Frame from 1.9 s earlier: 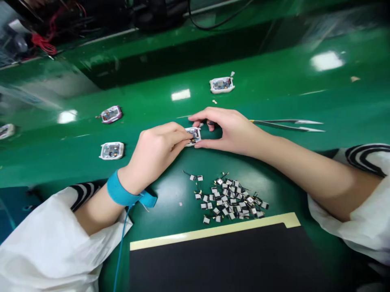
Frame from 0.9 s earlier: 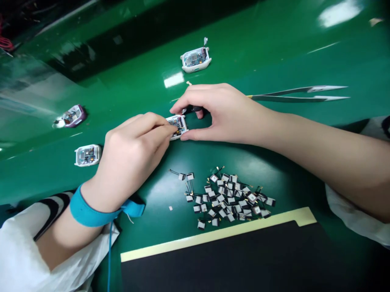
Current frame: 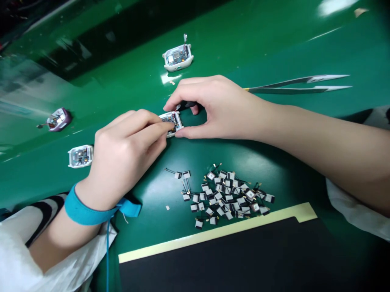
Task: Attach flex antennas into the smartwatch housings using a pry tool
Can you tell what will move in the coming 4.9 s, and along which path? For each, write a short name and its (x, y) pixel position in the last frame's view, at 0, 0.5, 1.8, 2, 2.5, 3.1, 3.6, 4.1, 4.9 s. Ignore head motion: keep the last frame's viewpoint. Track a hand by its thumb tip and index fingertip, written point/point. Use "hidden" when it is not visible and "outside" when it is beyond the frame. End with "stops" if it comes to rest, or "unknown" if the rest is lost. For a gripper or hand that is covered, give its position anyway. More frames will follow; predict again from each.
white smartwatch housing: (171, 123) (171, 123) (169, 123) (170, 124) (170, 124) (170, 125) (170, 127) (170, 126) (166, 134)
black pry tool: (188, 105) (187, 105) (192, 94) (198, 103) (192, 92) (170, 108) (172, 116) (172, 117) hidden
left hand: (169, 133)/(174, 128) (171, 134)/(173, 128) (169, 136)/(176, 130) (167, 135)/(172, 131) (166, 135)/(171, 132) (165, 133)/(174, 131) (164, 133)/(173, 132) (167, 132)/(169, 138) (171, 149)/(161, 112)
right hand: (178, 133)/(171, 115) (178, 133)/(171, 115) (181, 103)/(168, 102) (185, 114)/(176, 101) (191, 100)/(183, 94) (167, 108)/(173, 110) (168, 118)/(179, 121) (162, 124)/(182, 125) (189, 112)/(189, 116)

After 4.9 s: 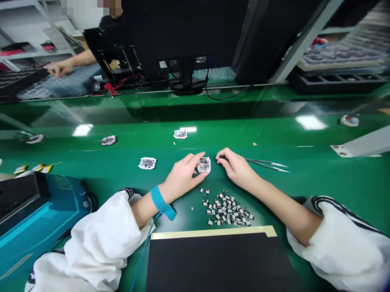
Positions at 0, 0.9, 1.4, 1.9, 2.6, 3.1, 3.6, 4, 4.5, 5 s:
white smartwatch housing: (204, 165) (197, 164) (198, 164) (198, 163) (196, 164) (196, 165) (196, 167) (144, 133) (135, 144) (133, 143)
white smartwatch housing: (180, 134) (180, 134) (180, 134) (180, 134) (180, 134) (180, 134) (180, 134) (180, 134) (165, 138) (203, 169)
left hand: (204, 173)/(205, 155) (199, 171)/(197, 146) (199, 172)/(196, 148) (201, 171)/(194, 148) (199, 173)/(195, 154) (199, 173)/(194, 153) (200, 174)/(196, 154) (149, 139)/(138, 128) (135, 152)/(136, 138) (205, 194)/(206, 192)
right hand: (218, 158)/(217, 160) (199, 159)/(200, 160) (199, 160)/(195, 159) (198, 157)/(197, 158) (198, 163)/(200, 165) (196, 161)/(197, 161) (191, 164)/(195, 164) (180, 135)/(176, 126) (162, 145)/(166, 138) (202, 175)/(202, 165)

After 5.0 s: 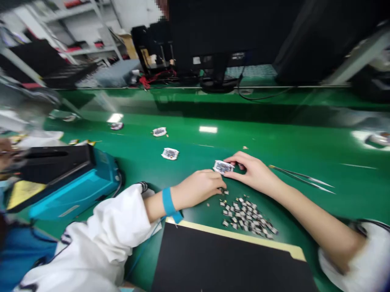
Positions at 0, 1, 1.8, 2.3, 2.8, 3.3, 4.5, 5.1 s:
white smartwatch housing: (223, 167) (218, 168) (214, 164) stops
small flex antenna: (222, 191) (215, 167) (218, 164) (219, 165) (219, 165) (219, 165) hidden hidden
left hand: (223, 191)/(224, 190) (216, 170)/(220, 167) (217, 165)/(222, 166) stops

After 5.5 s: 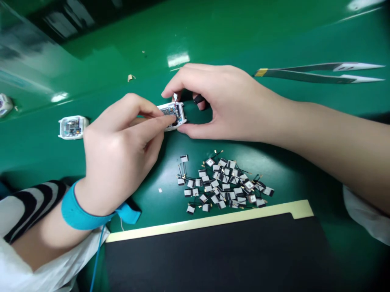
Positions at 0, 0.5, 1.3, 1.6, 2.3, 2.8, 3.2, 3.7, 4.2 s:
black pry tool: (199, 99) (199, 99) (199, 98) (198, 99) (201, 70) (194, 80) (167, 101) (166, 115) (167, 110)
left hand: (166, 127)/(174, 117) (164, 125)/(175, 120) (167, 127)/(175, 121) (167, 127)/(177, 122) (167, 125)/(175, 125) (165, 122)/(165, 124) (162, 122)/(171, 126) (160, 127)/(164, 134) (159, 127)/(170, 133)
right hand: (182, 125)/(170, 103) (184, 125)/(168, 102) (182, 124)/(169, 102) (184, 124)/(168, 102) (188, 80)/(176, 93) (186, 93)/(186, 82) (161, 111)/(173, 111) (158, 116)/(172, 125) (154, 122)/(182, 124)

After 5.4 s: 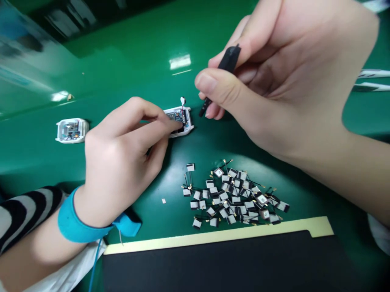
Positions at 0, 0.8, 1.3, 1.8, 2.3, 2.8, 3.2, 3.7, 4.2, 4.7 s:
white smartwatch housing: (179, 121) (179, 121) (179, 121) (176, 121) (174, 123) (175, 125) (177, 124) (217, 138) (201, 133) (209, 131)
black pry tool: hidden (219, 81) hidden (190, 108) (184, 119) (178, 119) hidden hidden hidden hidden
left hand: (167, 130)/(181, 125) (171, 131)/(183, 128) (166, 129)/(183, 126) (170, 131)/(180, 130) (167, 130)/(172, 138) (164, 131)/(178, 137) (169, 132)/(185, 133) (193, 149)/(214, 83) (198, 150)/(198, 85) unknown

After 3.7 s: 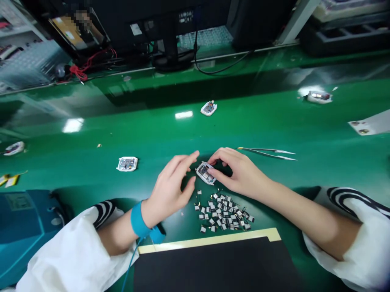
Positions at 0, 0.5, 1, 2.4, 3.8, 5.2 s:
white smartwatch housing: (206, 173) (197, 172) (198, 178) hidden hidden (104, 125)
left hand: (194, 178)/(202, 153) (196, 179)/(197, 151) (197, 182)/(194, 144) unknown
right hand: (210, 169)/(209, 166) (207, 170)/(202, 168) (206, 160)/(204, 165) unknown

